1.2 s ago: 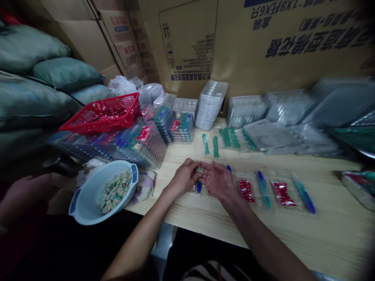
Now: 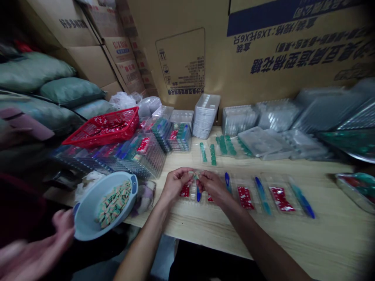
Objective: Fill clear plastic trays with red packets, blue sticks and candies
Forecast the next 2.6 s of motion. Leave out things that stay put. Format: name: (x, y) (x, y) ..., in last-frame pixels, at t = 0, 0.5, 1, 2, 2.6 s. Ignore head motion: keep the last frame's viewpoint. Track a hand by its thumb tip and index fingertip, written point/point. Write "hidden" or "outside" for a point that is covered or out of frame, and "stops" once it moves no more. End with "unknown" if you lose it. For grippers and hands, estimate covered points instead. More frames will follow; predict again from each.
small green and beige candy: (195, 176) (195, 175) (187, 172) (211, 169) (212, 172)
left hand: (195, 174)/(193, 171) (196, 176)/(192, 174) (184, 176)/(186, 169) (210, 171)/(213, 168) (209, 173)/(213, 174)
right hand: (196, 175)/(198, 180) (197, 180)/(195, 181) (195, 177)/(190, 173) (200, 211)/(193, 201) (202, 213)/(193, 203)

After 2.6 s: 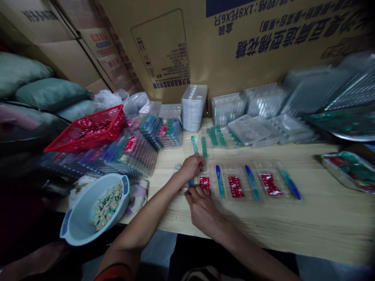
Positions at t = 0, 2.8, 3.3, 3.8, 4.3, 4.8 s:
small green and beige candy: (203, 165) (199, 174) (199, 174) (199, 174) hidden hidden
small green and beige candy: hidden hidden hidden (94, 200) (186, 172) (193, 170)
left hand: (199, 167)/(203, 167) (102, 197)/(100, 193) (117, 199)/(117, 195) (102, 192)/(101, 196) (189, 174)/(189, 168) (194, 175)/(191, 166)

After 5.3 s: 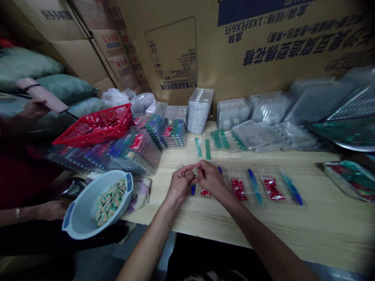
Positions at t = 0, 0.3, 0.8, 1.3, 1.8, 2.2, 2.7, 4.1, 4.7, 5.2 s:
small green and beige candy: (196, 171) (197, 168) (198, 170) (195, 167) (199, 170) (229, 162) (236, 166) hidden hidden hidden
left hand: (200, 173)/(197, 167) (196, 170)/(195, 166) (198, 172)/(198, 166) (196, 170)/(193, 166) (199, 174)/(196, 167) (224, 166)/(224, 161) (229, 166)/(235, 167) (101, 205)/(105, 206) (104, 194)/(104, 189) (98, 198)/(100, 189)
right hand: (198, 171)/(195, 170) (201, 171)/(196, 164) (201, 171)/(199, 170) (199, 173)/(199, 171) (203, 172)/(200, 171) (233, 197)/(227, 194) (234, 202)/(225, 195) unknown

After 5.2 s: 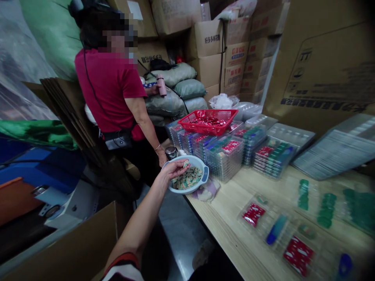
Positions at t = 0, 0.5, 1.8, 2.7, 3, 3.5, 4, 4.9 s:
small green and beige candy: (186, 164) (217, 178) (308, 242) (306, 251) (305, 254) (321, 242) outside outside
left hand: (184, 166)/(187, 161) (215, 179)/(218, 174) (283, 221)/(283, 214) (187, 176)/(188, 177) (186, 173)/(187, 171) (314, 239)/(303, 228) outside outside

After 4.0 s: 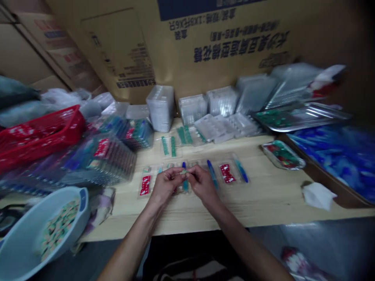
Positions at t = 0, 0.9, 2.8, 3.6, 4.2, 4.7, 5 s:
clear lid with green strip: (165, 146) (165, 146) (165, 146) (162, 148) (159, 149) (145, 174) (147, 182)
small green and beige candy: (183, 174) (223, 156) (218, 163) stops
left hand: (189, 176)/(186, 171) (219, 158)/(223, 157) (87, 206)/(84, 190) (157, 153)/(155, 154) (155, 149)/(155, 149) (137, 171)/(142, 169) (136, 181)/(144, 177)
right hand: (187, 174)/(186, 176) (221, 192)/(214, 181) (127, 165)/(114, 157) (173, 167)/(170, 163) (173, 159)/(170, 155) (161, 166)/(157, 166) (156, 181)/(152, 175)

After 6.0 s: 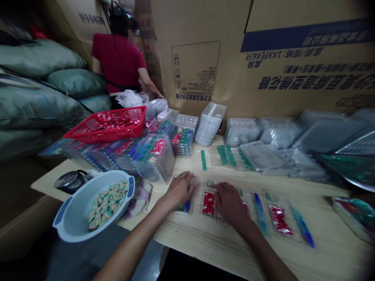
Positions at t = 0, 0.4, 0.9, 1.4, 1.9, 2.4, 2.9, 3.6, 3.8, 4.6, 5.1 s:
clear tray with red packet and blue stick: (214, 202) (214, 202) (214, 202) (214, 202) (215, 203) (183, 194) (186, 177) (187, 167) stops
clear lid with green strip: (203, 160) (204, 160) (196, 163) (221, 199) (218, 200) (185, 193) (188, 174) (189, 165) stops
clear lid with green strip: (223, 155) (223, 155) (223, 155) (223, 155) (223, 155) (223, 155) (222, 152) (215, 174) (225, 175) (262, 209) (256, 206)
clear lid with green strip: hidden hidden hidden hidden hidden hidden (223, 154) (216, 180) stops
left hand: (194, 183)/(194, 177) (195, 165)/(194, 164) (190, 170)/(186, 164) (204, 186)/(211, 189) (209, 203)/(212, 190) (178, 196)/(178, 185) (193, 194)/(196, 176) (205, 178)/(213, 178) (210, 174)/(213, 177) (246, 201)/(239, 186) (246, 211)/(239, 194)
right hand: (218, 193)/(211, 187) (224, 196)/(216, 191) (227, 182)/(223, 178) (237, 196)/(231, 191) (230, 204)/(225, 196) (196, 198)/(192, 186) (216, 165)/(215, 163) (224, 194)/(216, 190) (260, 193)/(252, 184) (274, 214)/(270, 200) (268, 220)/(263, 204)

